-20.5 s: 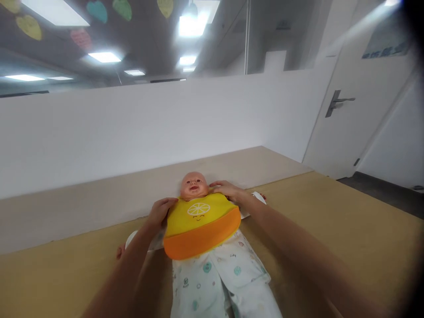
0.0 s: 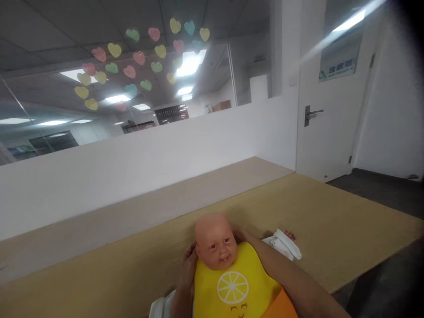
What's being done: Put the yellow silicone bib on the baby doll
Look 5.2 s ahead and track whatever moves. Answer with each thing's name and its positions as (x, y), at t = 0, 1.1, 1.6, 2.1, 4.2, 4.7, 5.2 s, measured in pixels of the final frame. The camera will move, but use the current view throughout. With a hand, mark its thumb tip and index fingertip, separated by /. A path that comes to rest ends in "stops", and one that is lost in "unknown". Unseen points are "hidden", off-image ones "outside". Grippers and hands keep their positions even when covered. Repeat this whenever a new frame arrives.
yellow silicone bib with orange pocket: (235, 294) (232, 297) (232, 298) (231, 296) (227, 290) (240, 313) (286, 249)
baby doll in white patterned pajamas: (224, 276) (224, 273) (225, 275) (225, 281) outside stops
left hand: (204, 248)/(203, 241) (211, 251)/(207, 249) (209, 254)/(209, 247) (204, 254)/(207, 245) (184, 247)/(181, 238) (220, 251)/(214, 227) (162, 261)/(170, 252)

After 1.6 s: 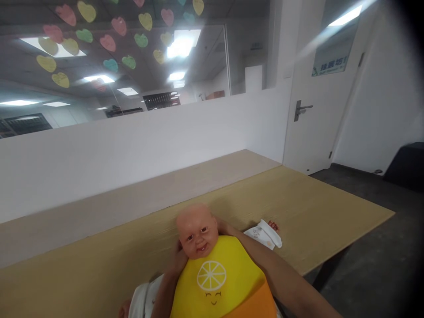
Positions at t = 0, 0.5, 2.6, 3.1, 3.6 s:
yellow silicone bib with orange pocket: (214, 285) (213, 283) (209, 278) (219, 307) (268, 239)
baby doll in white patterned pajamas: (205, 269) (205, 277) outside stops
left hand: (193, 245)/(193, 238) (188, 245)/(191, 236) (167, 239)/(165, 230) (202, 245)/(197, 220) (140, 256)/(151, 245)

